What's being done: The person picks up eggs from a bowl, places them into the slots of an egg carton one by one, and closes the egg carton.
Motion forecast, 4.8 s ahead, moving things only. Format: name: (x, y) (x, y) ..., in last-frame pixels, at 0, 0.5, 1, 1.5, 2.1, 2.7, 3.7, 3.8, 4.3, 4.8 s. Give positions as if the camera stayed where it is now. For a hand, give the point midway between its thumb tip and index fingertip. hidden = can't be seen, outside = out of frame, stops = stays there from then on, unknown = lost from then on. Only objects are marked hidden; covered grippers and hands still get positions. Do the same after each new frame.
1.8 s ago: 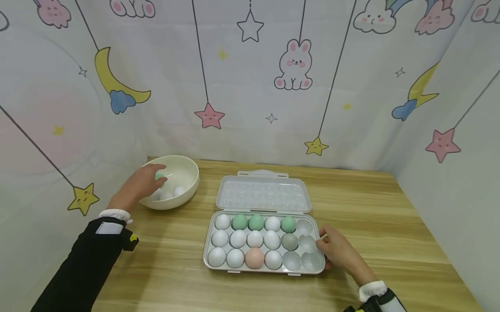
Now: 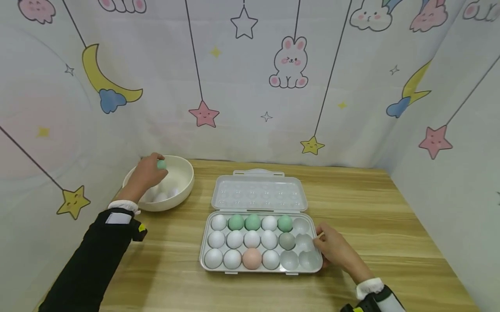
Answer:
green egg: (161, 165) (187, 164) (241, 193) (284, 233) (296, 257) (295, 263) (295, 262) (294, 262) (290, 260) (290, 260)
left hand: (163, 164) (190, 161) (243, 192) (287, 230) (297, 256) (295, 263) (292, 258) (291, 258) (276, 242) (236, 214)

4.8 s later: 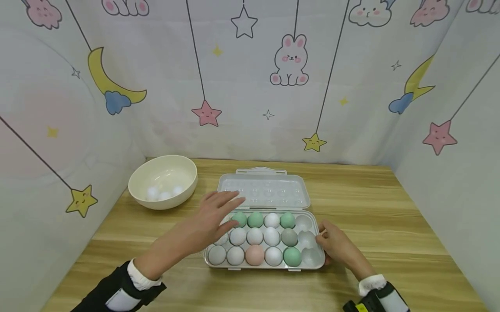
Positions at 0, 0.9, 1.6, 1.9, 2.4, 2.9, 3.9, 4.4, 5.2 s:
white egg: (177, 191) (177, 191) (177, 191) (177, 191) (180, 186) (184, 183) (192, 162) (234, 168) (301, 207)
left hand: (238, 210) (173, 180) (177, 178) (180, 180) (183, 187) (184, 185) (194, 159) (233, 169) (300, 207)

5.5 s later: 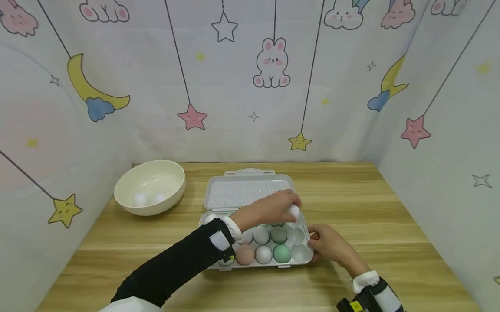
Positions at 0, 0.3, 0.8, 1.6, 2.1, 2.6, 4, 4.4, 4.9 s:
left hand: (293, 212) (293, 216) (293, 219) (292, 216) (272, 206) (241, 190) (162, 182) (164, 190) unknown

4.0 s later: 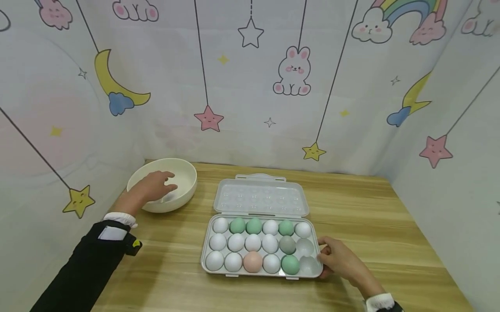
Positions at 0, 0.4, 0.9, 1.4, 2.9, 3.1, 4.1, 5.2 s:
white egg: (169, 197) hidden hidden hidden (270, 199) (287, 209) (308, 243) (308, 247)

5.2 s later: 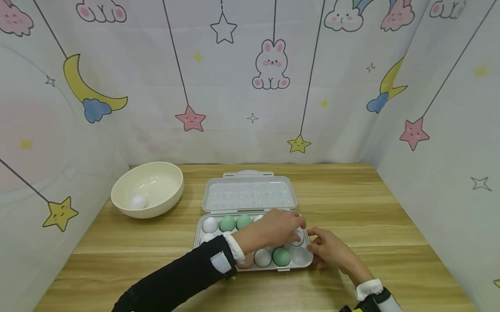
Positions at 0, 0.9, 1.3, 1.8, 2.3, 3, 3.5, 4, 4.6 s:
white egg: (138, 202) (138, 202) (138, 202) (138, 202) hidden hidden hidden (140, 200) (142, 178)
left hand: (296, 232) (274, 213) (247, 204) (196, 190) (153, 181) (145, 187) unknown

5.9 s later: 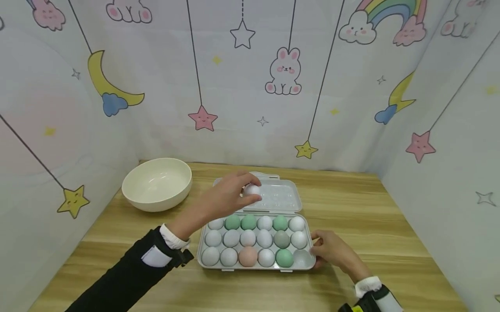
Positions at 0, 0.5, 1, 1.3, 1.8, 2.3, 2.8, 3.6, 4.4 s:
white egg: (252, 191) (289, 228) (303, 250) (303, 256) stops
left hand: (256, 193) (292, 230) (304, 249) (305, 254) (304, 254) (300, 252) (271, 234) (208, 184) (203, 177)
right hand: (303, 246) (303, 246) (303, 246) (303, 246) (301, 245) (302, 246) (302, 234) (302, 205) (291, 187)

